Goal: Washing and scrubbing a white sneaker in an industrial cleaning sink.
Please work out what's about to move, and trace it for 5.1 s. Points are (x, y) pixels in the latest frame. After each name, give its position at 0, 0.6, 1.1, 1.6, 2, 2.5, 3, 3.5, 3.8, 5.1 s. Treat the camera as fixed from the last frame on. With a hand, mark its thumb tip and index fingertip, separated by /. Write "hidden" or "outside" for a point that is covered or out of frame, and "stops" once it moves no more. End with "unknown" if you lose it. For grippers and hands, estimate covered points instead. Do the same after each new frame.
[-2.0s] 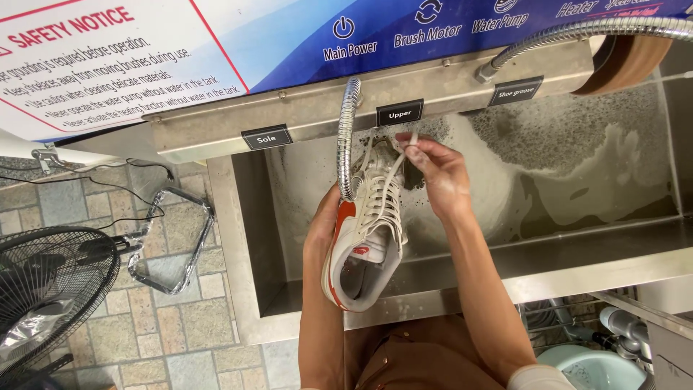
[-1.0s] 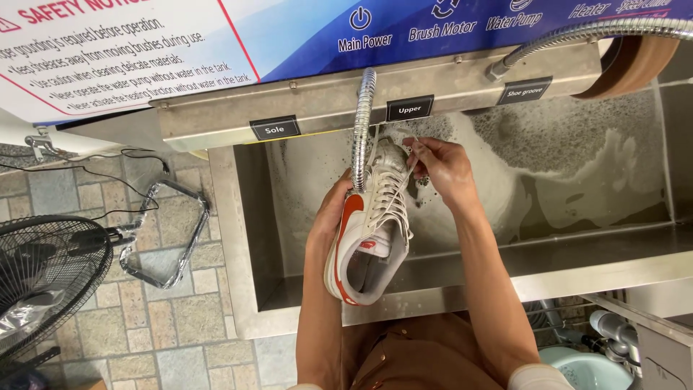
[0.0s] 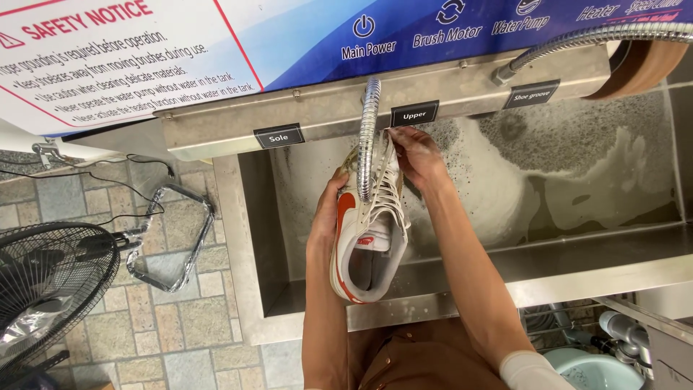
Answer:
white sneaker with orange accents: (370, 220) (371, 206) (375, 200) (380, 206) (381, 211) (383, 212) (383, 211) (380, 219) (381, 222) (383, 206)
left hand: (344, 176)/(348, 168) (329, 161)/(351, 155) (328, 156)/(355, 151) (333, 167)/(349, 158) (331, 170)/(351, 163) (341, 177)/(344, 169) (341, 177)/(349, 169) (344, 183)/(351, 158) (346, 184)/(355, 160) (336, 155)/(359, 152)

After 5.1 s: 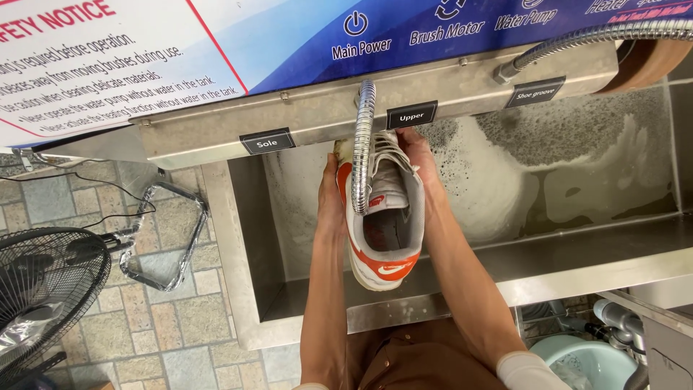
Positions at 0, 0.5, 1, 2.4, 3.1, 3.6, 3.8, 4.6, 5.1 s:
white sneaker with orange accents: (381, 207) (382, 216) (378, 215) (349, 245) (361, 202) (356, 199) (363, 199) (370, 206) (373, 209)
left hand: (331, 155)/(355, 151) (341, 176)/(350, 155) (343, 182)/(351, 154) (330, 209)/(366, 203) (332, 164)/(353, 160) (331, 156)/(364, 155) (332, 154)/(357, 154) (340, 169)/(352, 150) (337, 168)/(354, 153)
right hand: (400, 121)/(391, 126) (396, 133)/(385, 128) (410, 143)/(388, 132) (377, 154)/(372, 141) (389, 136)/(370, 132) (388, 128)/(371, 130) (392, 127)/(378, 131) (408, 135)/(385, 128) (410, 137)/(387, 128)

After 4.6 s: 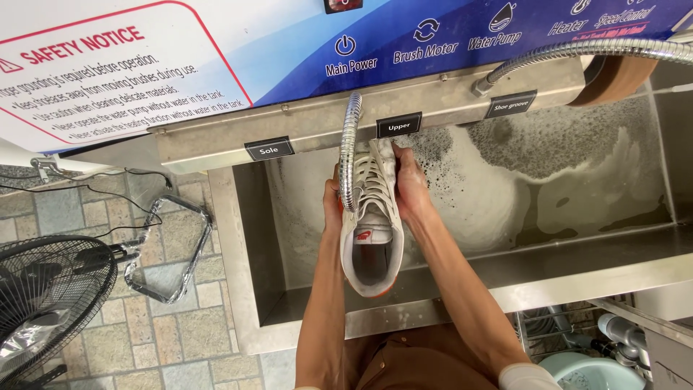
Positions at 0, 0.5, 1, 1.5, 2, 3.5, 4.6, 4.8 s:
white sneaker with orange accents: (370, 217) (374, 220) (372, 223) (367, 217) (357, 204) (369, 250) (362, 267) (359, 259)
left hand: (341, 181)/(354, 163) (339, 180)/(355, 166) (338, 188)/(352, 190) (339, 182)/(347, 158) (329, 163)/(354, 162) (353, 213)/(377, 216) (341, 232)/(368, 230) (343, 228)/(370, 223)
right hand: (406, 149)/(384, 142) (408, 150)/(386, 143) (406, 153)/(388, 144) (399, 153)/(381, 147) (391, 138)/(373, 140) (403, 174)/(398, 171) (406, 171)/(392, 169) (389, 164)/(377, 164)

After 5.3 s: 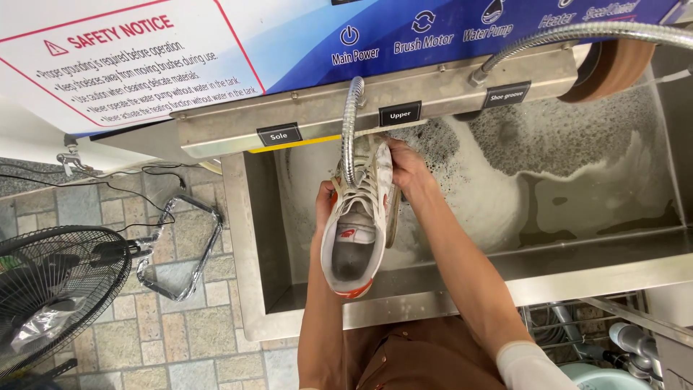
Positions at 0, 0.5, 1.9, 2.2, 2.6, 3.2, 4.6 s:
white sneaker with orange accents: (358, 214) (363, 203) (377, 198) (383, 203) (387, 211) (381, 210) (379, 206)
left hand: (336, 182)/(348, 179) (337, 162)/(353, 161) (345, 154)/(366, 151) (348, 157)/(368, 158) (363, 180)/(361, 181) (343, 171)/(354, 171) (342, 162)/(356, 167)
right hand: (379, 136)/(370, 133) (384, 136)/(381, 135) (411, 135)/(389, 138) (406, 139)/(392, 139) (400, 134)/(389, 141) (389, 136)/(380, 138) (393, 139)/(383, 146)

